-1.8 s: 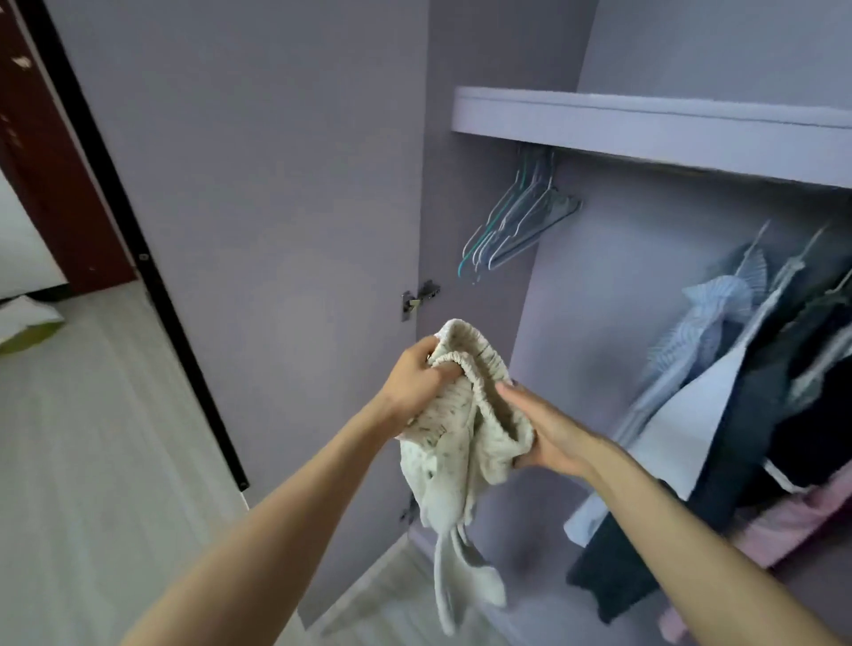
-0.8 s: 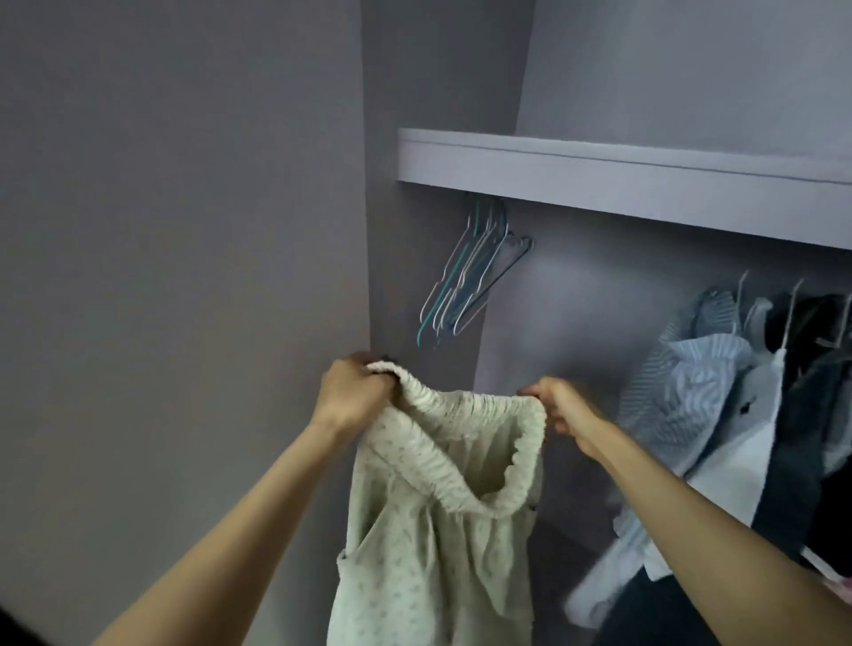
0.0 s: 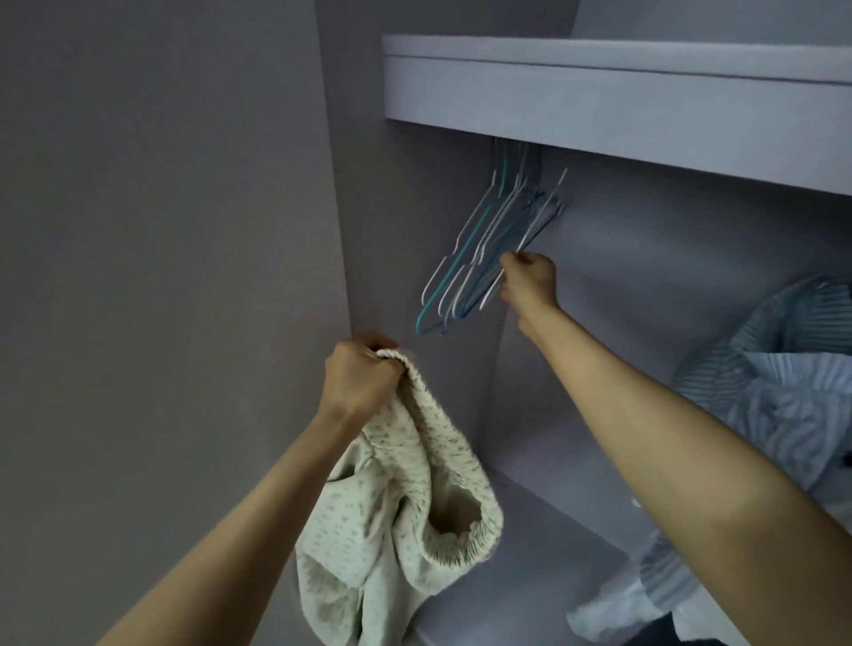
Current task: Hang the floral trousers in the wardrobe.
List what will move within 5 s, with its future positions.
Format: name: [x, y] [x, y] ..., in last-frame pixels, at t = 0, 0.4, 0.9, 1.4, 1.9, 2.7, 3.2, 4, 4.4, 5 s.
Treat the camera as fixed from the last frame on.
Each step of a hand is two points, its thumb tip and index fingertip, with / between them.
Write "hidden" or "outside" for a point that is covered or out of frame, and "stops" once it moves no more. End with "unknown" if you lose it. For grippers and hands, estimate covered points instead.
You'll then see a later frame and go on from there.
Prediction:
cream floral trousers: [389, 513] [396, 548] outside outside outside outside outside outside outside outside
white wire hanger: [530, 237] [589, 323] [619, 588] outside [702, 581] [579, 545] [569, 540] [514, 528] [497, 602] [506, 597]
left hand: [393, 359]/[407, 352] [388, 382]/[399, 360] [386, 490]/[398, 476] [372, 524]/[390, 511] [411, 491]/[407, 476] [294, 490]/[321, 474] [400, 515]/[423, 516] [264, 525]/[303, 492] [306, 564]/[277, 473] [323, 543]/[334, 569]
right hand: [505, 260]/[514, 270] [527, 358]/[535, 340] [576, 599]/[589, 599] [759, 631]/outside [752, 547]/outside [678, 508]/[640, 502] [613, 548]/[616, 520] [498, 515]/[491, 498] [523, 497]/[511, 495] [513, 526]/[508, 516]

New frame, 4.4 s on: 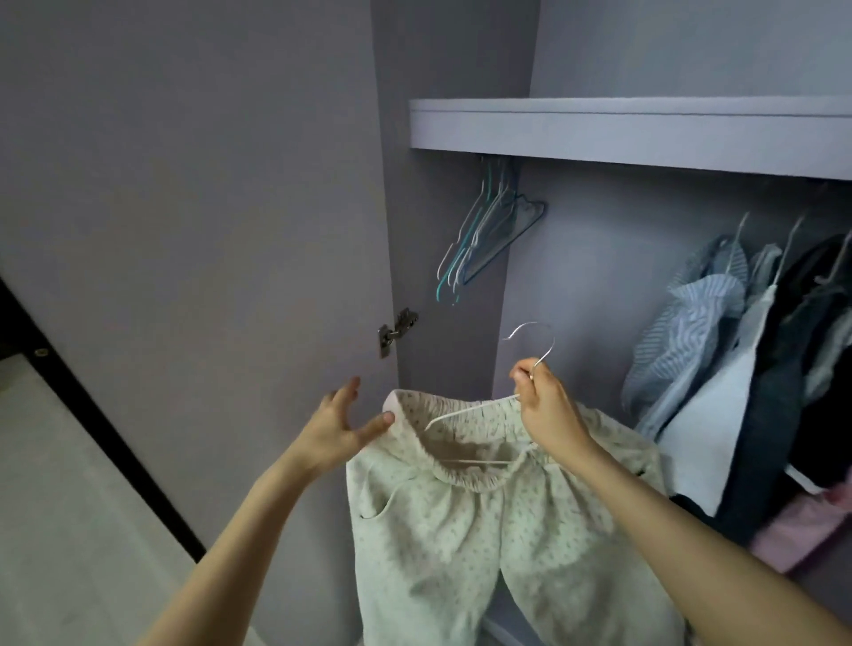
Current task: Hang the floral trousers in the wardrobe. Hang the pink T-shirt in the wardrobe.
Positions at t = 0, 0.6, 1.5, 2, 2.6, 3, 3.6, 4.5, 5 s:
cream floral trousers: [499, 526] [474, 513] [454, 525] [488, 524] [582, 423] [617, 365] [612, 396] hidden hidden
white wire hanger: [506, 406] [511, 406] [451, 384] [498, 394] [632, 256] [692, 209] [687, 224] hidden hidden
left hand: [389, 414]/[359, 375] [405, 381]/[413, 390] [386, 384]/[380, 398] [440, 389]/[437, 397] [566, 254]/[563, 201] [614, 212]/[638, 134] [566, 273]/[569, 215] outside unknown
right hand: [518, 370]/[512, 374] [514, 390]/[511, 391] [613, 466]/[612, 468] [602, 474]/[613, 462] [655, 335]/[655, 340] [678, 280]/[688, 284] [651, 315]/[668, 287] outside unknown

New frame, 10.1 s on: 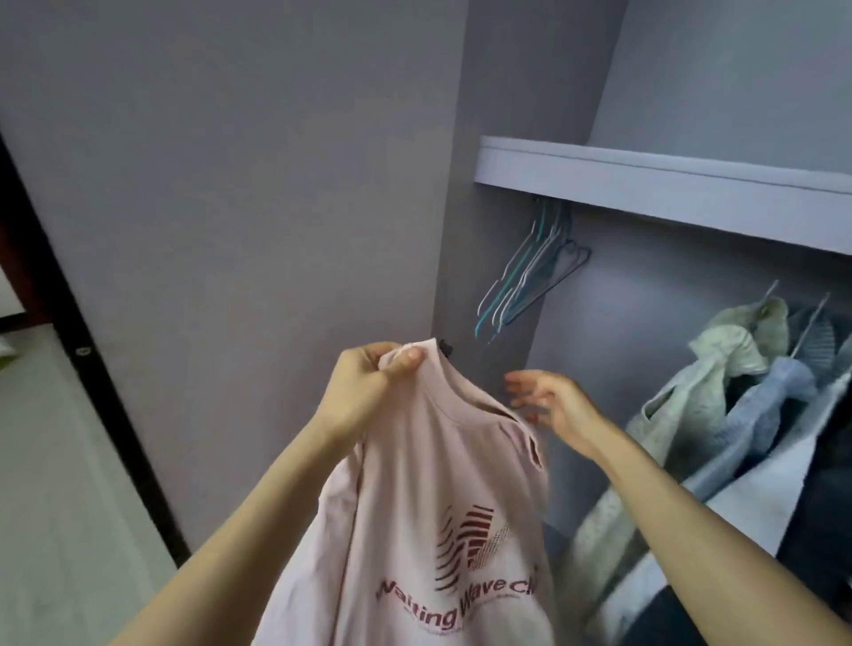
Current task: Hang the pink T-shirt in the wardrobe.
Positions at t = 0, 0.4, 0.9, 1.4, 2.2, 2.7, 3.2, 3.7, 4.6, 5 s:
pink T-shirt: [433, 519] [433, 453] [444, 451] [425, 543] [384, 621] [447, 583] [469, 542] [445, 561] [451, 570] [451, 587]
blue wire hanger: [549, 273] [549, 275] [575, 255] [638, 418] [593, 424] [634, 344] [518, 391] [524, 426] [485, 406] [493, 423]
left hand: [419, 348]/[411, 379] [448, 344]/[447, 359] [438, 358]/[443, 359] [434, 407]/[437, 410] [421, 425]/[410, 435] [457, 403]/[445, 414] [431, 327]/[431, 337] [360, 391]/[357, 401] [367, 424]/[378, 422] [370, 431]/[383, 427]
right hand: [523, 391]/[502, 380] [512, 305]/[507, 314] [536, 311]/[534, 313] [549, 479]/[561, 462] [592, 454]/[609, 493] [622, 382]/[635, 423] [525, 423]/[542, 445] [502, 397]/[526, 440] [483, 390]/[480, 396] [603, 478]/[598, 483]

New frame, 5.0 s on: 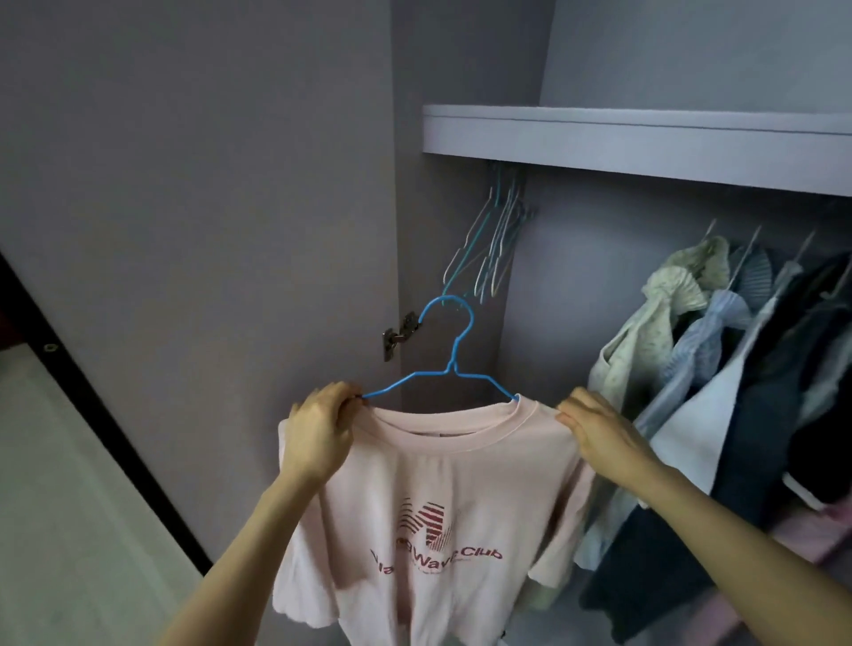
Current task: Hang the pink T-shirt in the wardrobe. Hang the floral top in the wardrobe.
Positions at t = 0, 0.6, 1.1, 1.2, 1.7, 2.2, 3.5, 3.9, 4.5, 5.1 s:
pink T-shirt: [433, 526] [529, 507] [562, 400] [563, 387] [573, 372] stops
blue wire hanger: [450, 373] [565, 341] [641, 239] [660, 233] stops
left hand: [345, 399]/[357, 395] [465, 366]/[476, 314] [545, 235]/[561, 170] [568, 219]/[596, 144] [595, 217]/[620, 140] [480, 362]/[476, 316] unknown
right hand: [564, 416]/[561, 422] [647, 431]/[650, 436] [635, 289]/[613, 297] [646, 278]/[633, 284] [629, 279]/[625, 284] [536, 393]/[521, 387] unknown

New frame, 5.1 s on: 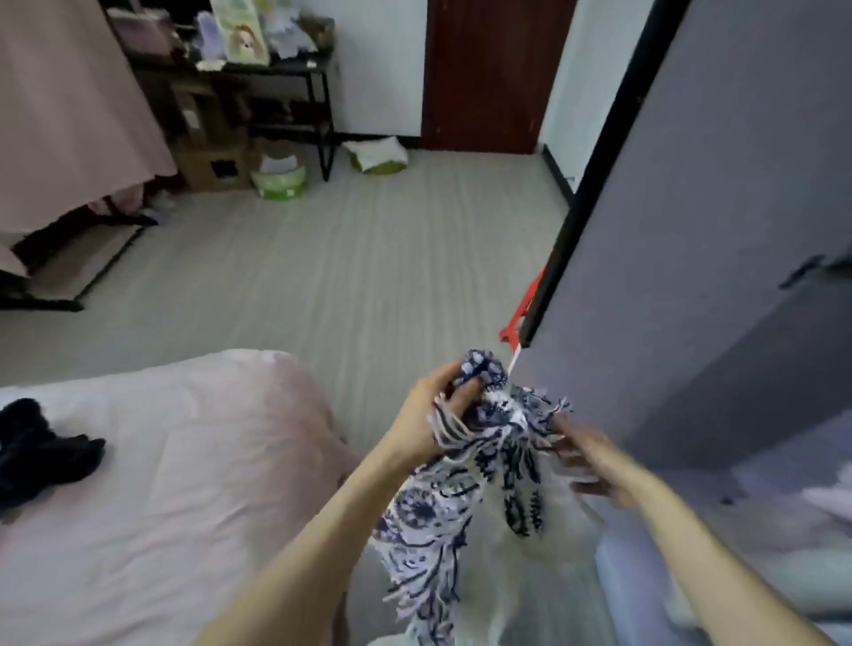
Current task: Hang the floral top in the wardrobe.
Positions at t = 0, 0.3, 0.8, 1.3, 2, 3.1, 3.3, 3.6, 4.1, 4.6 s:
blue and white floral crochet top: [459, 480] [607, 490] [821, 487] outside outside [777, 398] [834, 371] outside outside outside
left hand: [480, 375]/[485, 374] [631, 486]/[618, 495] [664, 486]/[656, 488] outside outside [833, 344]/[832, 335] outside [814, 254]/[832, 251] outside outside
right hand: [543, 423]/[537, 443] [631, 432]/[626, 443] outside outside outside outside outside outside outside outside

